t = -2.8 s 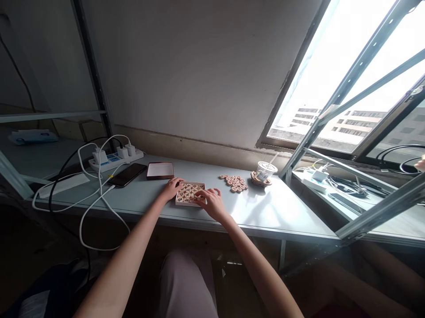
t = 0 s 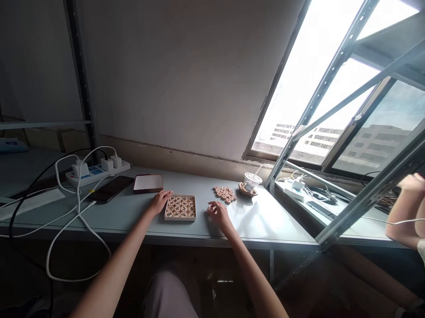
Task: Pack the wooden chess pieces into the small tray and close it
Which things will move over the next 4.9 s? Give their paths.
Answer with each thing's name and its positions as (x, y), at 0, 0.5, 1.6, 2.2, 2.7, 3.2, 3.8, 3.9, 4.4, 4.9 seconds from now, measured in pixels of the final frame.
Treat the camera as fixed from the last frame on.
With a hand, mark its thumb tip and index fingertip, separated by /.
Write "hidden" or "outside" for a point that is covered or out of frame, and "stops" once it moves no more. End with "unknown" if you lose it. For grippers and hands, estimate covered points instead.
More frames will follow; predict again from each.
round wooden chess piece: (211, 208) (181, 194) (174, 196) stops
round wooden chess piece: hidden hidden hidden hidden (205, 190) (187, 197) (181, 196) (181, 196) (187, 196) (187, 196)
left hand: (171, 192)/(173, 195) (174, 193)/(175, 192) (173, 193)/(174, 195) (173, 192)/(173, 195) (165, 190)/(164, 192) (173, 197)/(166, 205) (174, 197)/(166, 204) (173, 197)/(166, 204) (171, 199)/(166, 204) (170, 200)/(164, 206)
right hand: (209, 207)/(207, 204) (180, 193)/(180, 186) (194, 189)/(195, 190) (205, 188)/(205, 184) (202, 190)/(202, 190) (186, 197)/(186, 191) (179, 198)/(180, 194) (179, 198)/(180, 193) (215, 193)/(219, 186) (207, 191)/(206, 192)

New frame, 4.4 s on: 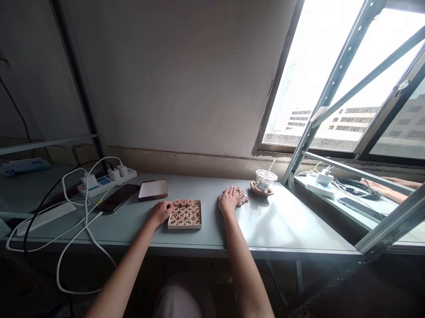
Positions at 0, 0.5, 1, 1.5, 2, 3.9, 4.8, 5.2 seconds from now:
round wooden chess piece: hidden (215, 197) (196, 201) stops
round wooden chess piece: hidden hidden (225, 203) (223, 200) (181, 204) (178, 206) stops
round wooden chess piece: hidden hidden hidden hidden hidden hidden (232, 203) (221, 205)
right hand: (223, 196)/(227, 189) (213, 195)/(212, 197) (194, 204)/(196, 201) (225, 201)/(221, 198) (183, 205)/(181, 200) (193, 209)/(192, 207) (236, 210)/(232, 207) (223, 206)/(224, 207)

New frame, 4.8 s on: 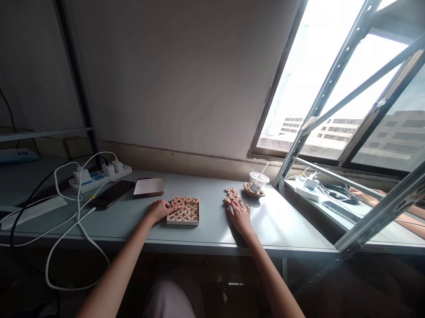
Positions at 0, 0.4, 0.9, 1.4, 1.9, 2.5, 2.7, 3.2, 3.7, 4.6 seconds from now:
round wooden chess piece: (227, 202) (217, 204) (201, 202) (201, 200) (192, 202) (194, 203) (194, 204) (194, 202) (191, 204) (187, 206)
right hand: (231, 209)/(227, 206) (218, 205)/(219, 206) (203, 204)/(200, 196) (201, 200)/(198, 197) (191, 203)/(190, 200) (191, 203)/(193, 204) (192, 203)/(193, 207) (193, 203)/(193, 205) (194, 203)/(191, 201) (220, 200)/(221, 195)

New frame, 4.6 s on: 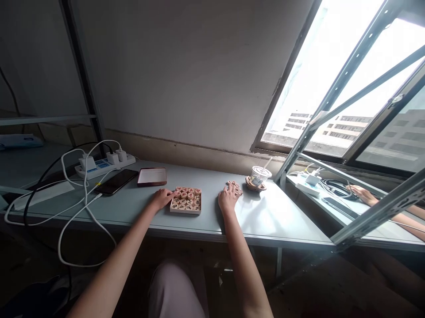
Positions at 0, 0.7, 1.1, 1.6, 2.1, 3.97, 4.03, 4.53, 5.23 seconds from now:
round wooden chess piece: (226, 188) (217, 189) (199, 193) (197, 195) (197, 195) hidden hidden (210, 187) (210, 187)
right hand: (222, 191)/(223, 186) (217, 188)/(215, 187) (197, 195)/(196, 191) (197, 196)/(194, 193) (195, 199)/(192, 196) (192, 204)/(193, 199) (193, 203)/(193, 199) (231, 200)/(232, 193) (231, 196)/(233, 190)

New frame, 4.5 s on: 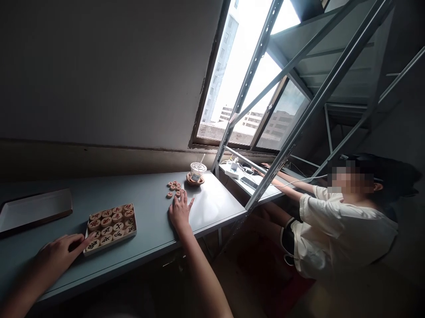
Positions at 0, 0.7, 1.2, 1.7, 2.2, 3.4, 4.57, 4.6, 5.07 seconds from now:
round wooden chess piece: (169, 195) (169, 195) (166, 198) (127, 205) (121, 208) stops
round wooden chess piece: hidden hidden hidden (165, 194) (165, 194) (134, 205) (129, 206) stops
left hand: (87, 239)/(87, 248) (112, 216)/(102, 227) (118, 209)/(114, 216) (116, 207)/(114, 216) (118, 207)/(114, 216) (120, 207)/(112, 219) (120, 211)/(113, 223) stops
right hand: (171, 205)/(172, 196) (171, 200)/(173, 192) (170, 200)/(167, 198) (128, 204)/(126, 201) (133, 202)/(130, 200) (129, 207)/(134, 202) (169, 192)/(168, 187) (169, 192)/(168, 188) (166, 192)/(167, 191)

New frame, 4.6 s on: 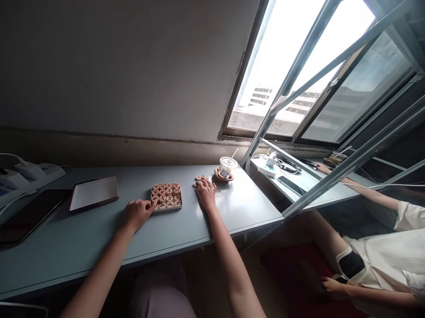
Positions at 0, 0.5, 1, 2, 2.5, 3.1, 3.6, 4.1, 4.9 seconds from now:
round wooden chess piece: (196, 185) (195, 188) (181, 188) (172, 196) stops
round wooden chess piece: hidden hidden (206, 183) (206, 183) (206, 183) (204, 183) (186, 188) (179, 193) (178, 196)
right hand: (198, 187)/(197, 182) (196, 187)/(197, 185) (183, 190)/(183, 186) (172, 198)/(175, 192) (173, 197)/(176, 196) (202, 187)/(202, 181) (185, 188)/(184, 185) (178, 196)/(177, 192) (203, 185)/(201, 179)

